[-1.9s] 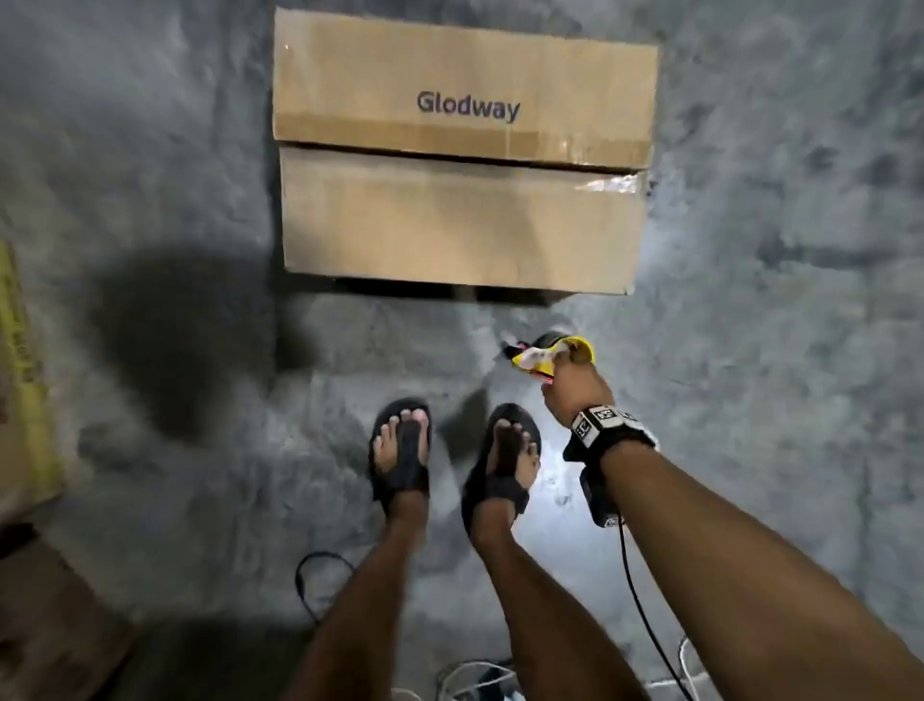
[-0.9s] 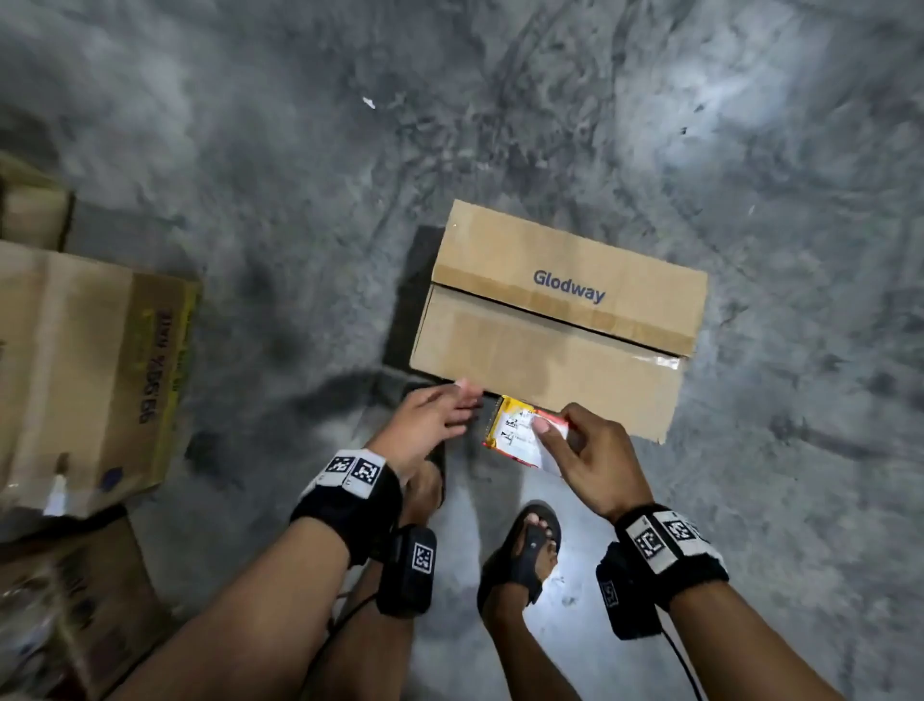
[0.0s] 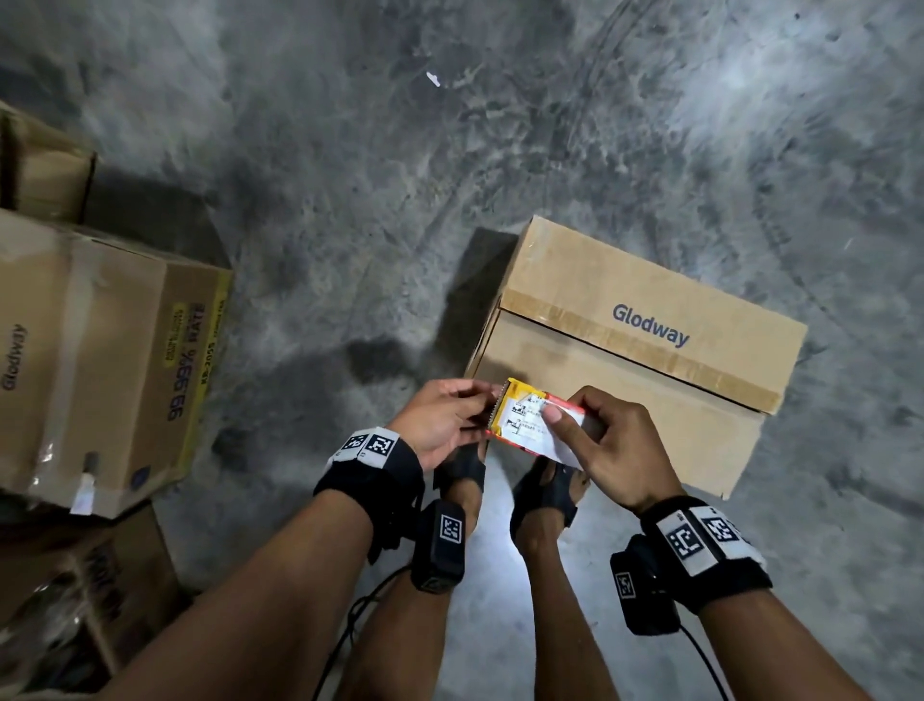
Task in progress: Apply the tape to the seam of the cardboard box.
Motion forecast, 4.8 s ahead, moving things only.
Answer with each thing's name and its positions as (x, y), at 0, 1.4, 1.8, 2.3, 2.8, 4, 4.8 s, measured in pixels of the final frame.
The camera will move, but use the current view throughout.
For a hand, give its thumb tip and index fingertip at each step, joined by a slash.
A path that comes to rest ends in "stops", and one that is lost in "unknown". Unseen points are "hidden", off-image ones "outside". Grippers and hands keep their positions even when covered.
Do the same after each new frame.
red and yellow tape dispenser with white label: (539, 422) (601, 343) (586, 334) (581, 329) (581, 329) (689, 385) (685, 383)
left hand: (491, 400)/(498, 397) (469, 279)/(467, 284) (466, 282)/(464, 281) (487, 295)/(487, 294) (504, 276)/(501, 298) (562, 366)/(539, 297) (622, 388)/(611, 334)
right hand: (551, 408)/(569, 432) (607, 330)/(624, 352) (586, 322)/(612, 334) (579, 317)/(617, 336) (576, 316)/(611, 336) (688, 372)/(706, 386) (688, 371)/(702, 374)

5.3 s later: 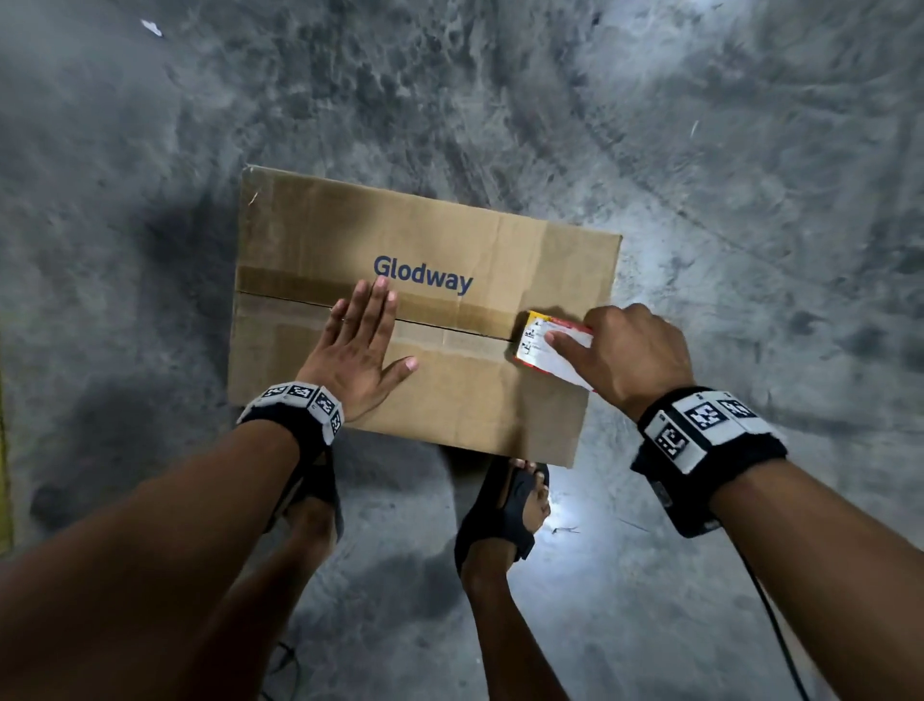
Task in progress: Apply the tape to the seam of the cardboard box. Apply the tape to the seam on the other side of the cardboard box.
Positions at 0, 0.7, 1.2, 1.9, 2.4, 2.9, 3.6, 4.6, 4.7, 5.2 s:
red and yellow tape dispenser with white label: (559, 351) (563, 349) (696, 377) (622, 355) (639, 387) (633, 401) (583, 403) (609, 358) (614, 353) (609, 387)
left hand: (413, 360)/(389, 294) (522, 405)/(485, 321) (522, 406)/(489, 320) (525, 403)/(488, 319) (524, 412)/(489, 321) (543, 356)/(517, 367) (560, 318)/(558, 338) (571, 302)/(567, 312) (581, 292)/(573, 300) (620, 196)/(609, 205)
right hand: (555, 332)/(591, 341) (554, 334)/(589, 331) (685, 361)/(714, 372) (624, 336)/(641, 336) (647, 376)/(670, 388) (646, 383)/(663, 414) (606, 388)/(599, 431) (633, 340)/(617, 384) (628, 338)/(617, 379) (616, 378)/(609, 405)

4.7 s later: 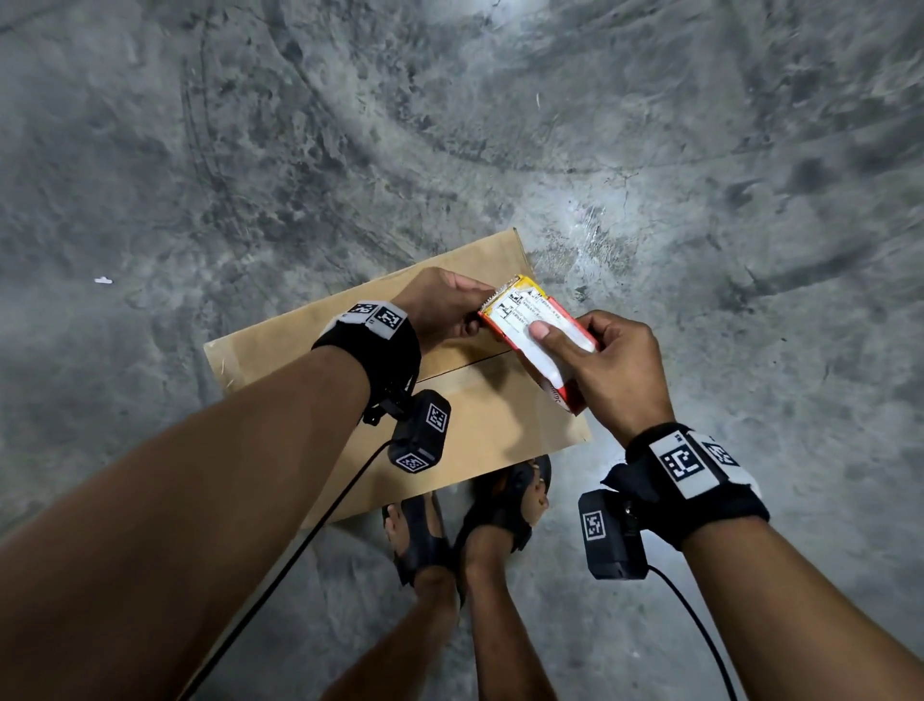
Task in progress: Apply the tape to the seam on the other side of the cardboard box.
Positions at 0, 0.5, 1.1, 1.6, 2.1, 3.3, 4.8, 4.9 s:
red and yellow tape dispenser with white label: (537, 335) (561, 360) (551, 351) (550, 357) (547, 354) (561, 418) (595, 495) (593, 492)
left hand: (498, 296)/(500, 303) (486, 204)/(484, 213) (499, 207)/(493, 217) (505, 225)/(458, 190) (532, 279)/(524, 241) (550, 350)/(525, 287) (557, 354)/(528, 284) (559, 354)/(528, 284)
right hand: (535, 320)/(558, 352) (559, 351)/(572, 374) (551, 335)/(568, 369) (549, 338)/(565, 367) (544, 337)/(561, 365) (562, 407)/(585, 427) (599, 484)/(619, 497) (600, 483)/(619, 494)

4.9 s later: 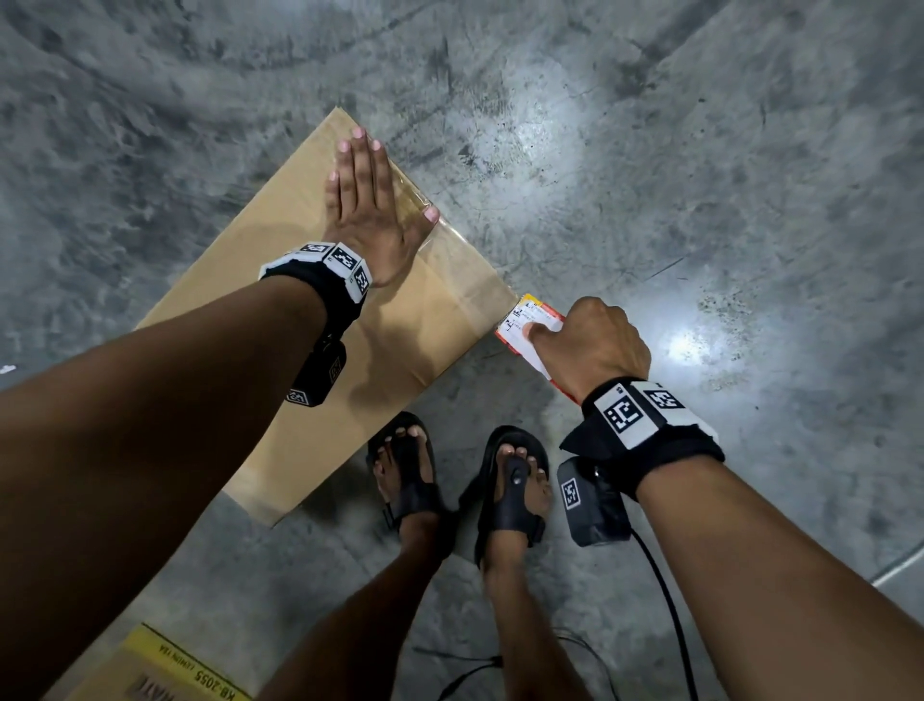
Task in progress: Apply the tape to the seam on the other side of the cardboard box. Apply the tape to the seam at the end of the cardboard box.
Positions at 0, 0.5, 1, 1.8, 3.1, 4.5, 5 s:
red and yellow tape dispenser with white label: (536, 337) (549, 352) (599, 366) (342, 450) (137, 450) (150, 449) (168, 472)
left hand: (436, 208)/(374, 150) (437, 209)/(377, 147) (519, 305)/(486, 243) (307, 382)/(332, 410) (47, 319)/(53, 327) (95, 343)/(128, 333) (154, 378)/(144, 335)
right hand: (534, 322)/(566, 328) (548, 342)/(580, 348) (597, 355)/(631, 361) (326, 451)/(387, 448) (118, 443)/(171, 453) (130, 441)/(183, 451) (146, 466)/(204, 467)

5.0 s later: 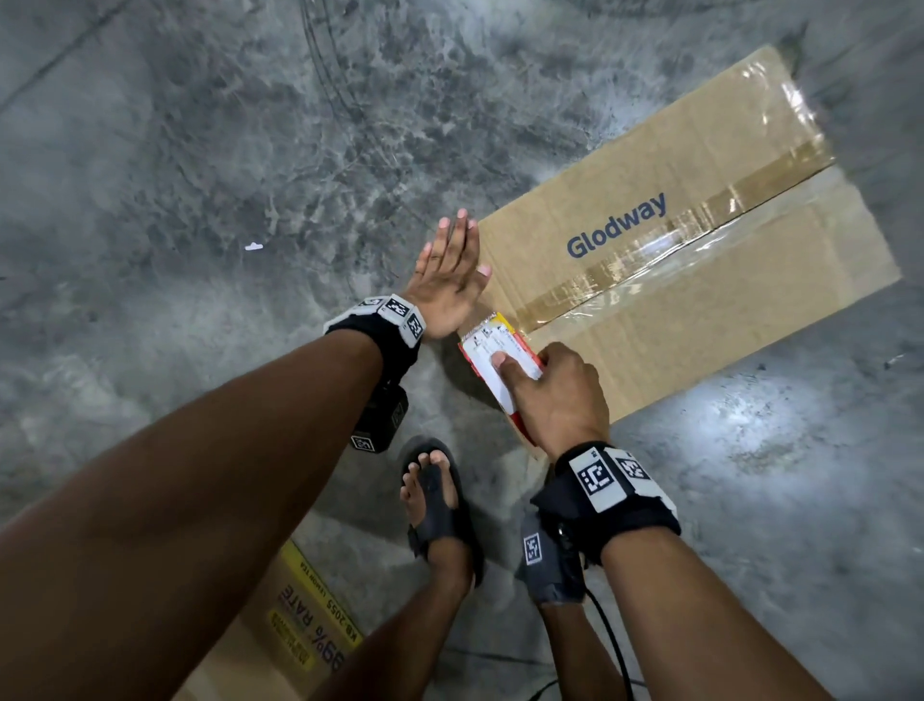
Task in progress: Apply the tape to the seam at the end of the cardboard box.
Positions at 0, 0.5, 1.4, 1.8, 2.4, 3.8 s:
red and yellow tape dispenser with white label: (502, 363) (559, 447) (550, 442) (609, 522) (590, 489) (707, 500)
left hand: (483, 272)/(471, 230) (507, 298)/(473, 234) (521, 360)/(486, 303) (532, 367)/(489, 300) (553, 403)/(488, 300) (566, 481)/(530, 391)
right hand: (498, 348)/(526, 369) (556, 432)/(581, 460) (549, 431)/(575, 448) (607, 508)/(630, 530) (591, 479)/(614, 487) (715, 538)/(725, 521)

